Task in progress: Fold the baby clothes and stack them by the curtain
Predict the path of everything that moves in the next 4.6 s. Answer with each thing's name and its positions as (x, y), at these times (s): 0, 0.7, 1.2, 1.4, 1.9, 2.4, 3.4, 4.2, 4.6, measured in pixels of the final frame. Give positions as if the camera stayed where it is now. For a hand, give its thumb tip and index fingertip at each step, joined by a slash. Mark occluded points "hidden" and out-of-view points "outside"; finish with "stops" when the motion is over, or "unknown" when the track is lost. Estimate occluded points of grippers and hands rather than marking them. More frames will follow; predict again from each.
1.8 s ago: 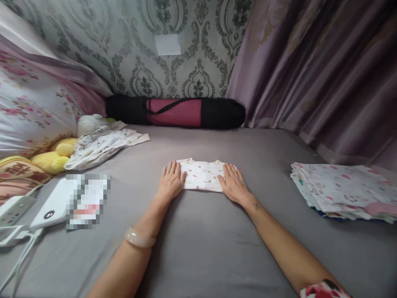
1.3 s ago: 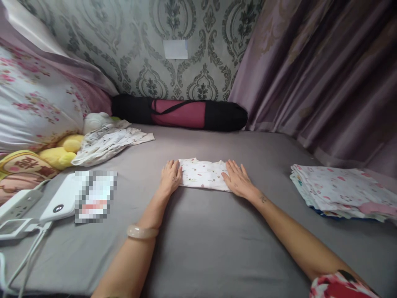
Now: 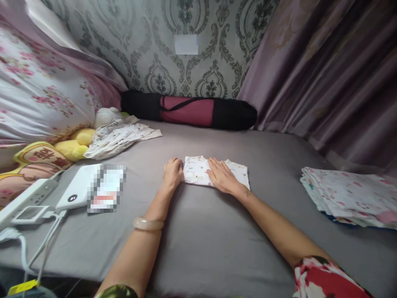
left hand: (180, 165)/(183, 162) (176, 165)/(182, 162) (176, 164)/(182, 161) (175, 165)/(180, 160) (176, 164)/(181, 157) (206, 172)/(207, 164) (199, 168)/(196, 160) (195, 168)/(192, 160) (195, 169)/(193, 161)
right hand: (208, 171)/(208, 161) (195, 169)/(196, 159) (189, 168)/(191, 159) (182, 168)/(184, 158) (188, 167)/(188, 158) (210, 175)/(207, 165) (217, 171)/(219, 162) (230, 173)/(232, 164) (231, 176)/(232, 166)

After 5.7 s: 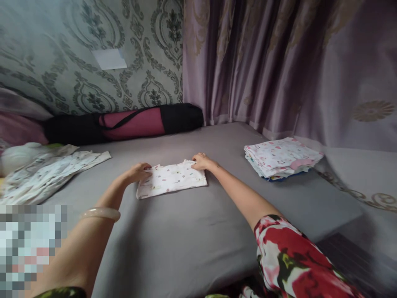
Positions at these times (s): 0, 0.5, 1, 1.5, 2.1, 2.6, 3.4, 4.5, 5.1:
folded white patterned baby shirt: (172, 179) (171, 179) (163, 153) (168, 174) stops
right hand: (192, 167)/(192, 162) (193, 164)/(191, 162) (195, 151)/(188, 151) (203, 174)/(196, 178) (174, 172)/(172, 163) (173, 169)/(171, 164) (156, 172)/(159, 163) (142, 177)/(144, 166) (164, 175)/(163, 166)

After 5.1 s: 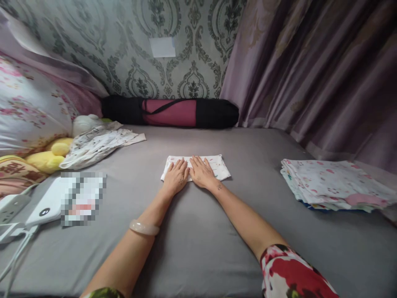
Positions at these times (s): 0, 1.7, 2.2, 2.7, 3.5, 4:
folded white patterned baby shirt: (195, 167) (198, 170) (198, 169) (210, 171) (328, 174) (360, 180)
left hand: (188, 169)/(188, 163) (171, 165)/(166, 165) (174, 164)/(170, 163) (190, 156)/(190, 152) (302, 156)/(295, 147) (330, 169)/(319, 158)
right hand: (191, 169)/(190, 159) (222, 162)/(221, 157) (218, 166)/(220, 156) (234, 167)/(228, 157) (377, 178)/(367, 165) outside/(393, 165)

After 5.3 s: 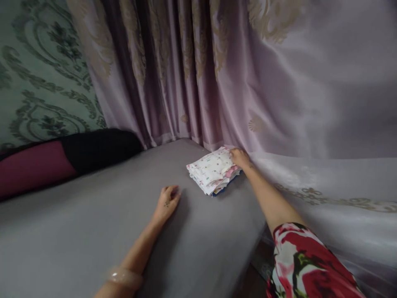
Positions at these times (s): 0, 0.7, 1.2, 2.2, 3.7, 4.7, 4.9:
left hand: (180, 193)/(180, 188) (40, 262)/(45, 257) outside outside unknown
right hand: (232, 155)/(227, 153) (216, 157)/(219, 155) (203, 152)/(205, 149) (41, 265)/(43, 261) (42, 267)/(37, 260) (22, 253)/(20, 232) (25, 232)/(33, 231)

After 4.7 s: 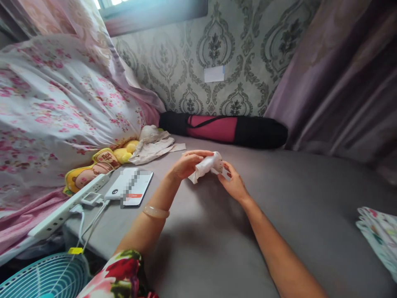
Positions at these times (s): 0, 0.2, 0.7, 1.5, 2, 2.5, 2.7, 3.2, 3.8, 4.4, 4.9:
white baby wrap top with cartoon print: (207, 166) (216, 174) (252, 187) (234, 192) (247, 187) (249, 181) (260, 187) (245, 205) stops
left hand: (203, 160)/(212, 156) (210, 167)/(223, 157) (230, 185)/(239, 172) (235, 178)/(236, 176) (232, 183)/(229, 183) (217, 179)/(225, 175) (210, 169)/(217, 164) (212, 174)/(211, 177) (219, 182)/(220, 184) (221, 180)/(222, 180) (225, 186)/(225, 186)
right hand: (219, 174)/(220, 163) (230, 167)/(227, 168) (288, 181)/(281, 183) (242, 181)/(239, 184) (265, 167)/(265, 172) (274, 161)/(272, 163) (290, 163)/(286, 165) (261, 181)/(261, 186) (261, 182)/(260, 186) (261, 181)/(258, 183) (264, 180)/(260, 182)

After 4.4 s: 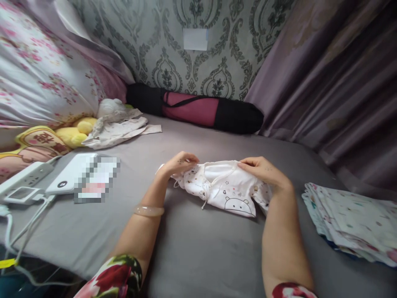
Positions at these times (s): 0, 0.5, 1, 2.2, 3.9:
white baby wrap top with cartoon print: (220, 185) (220, 186) (220, 186) (227, 172) (214, 153)
left hand: (199, 165)/(200, 165) (202, 171)/(203, 170) (200, 164)/(198, 164) (192, 133)/(190, 129) unknown
right hand: (238, 164)/(234, 167) (241, 164)/(236, 165) (241, 165)/(236, 167) (283, 136)/(266, 134) (258, 137)/(253, 135)

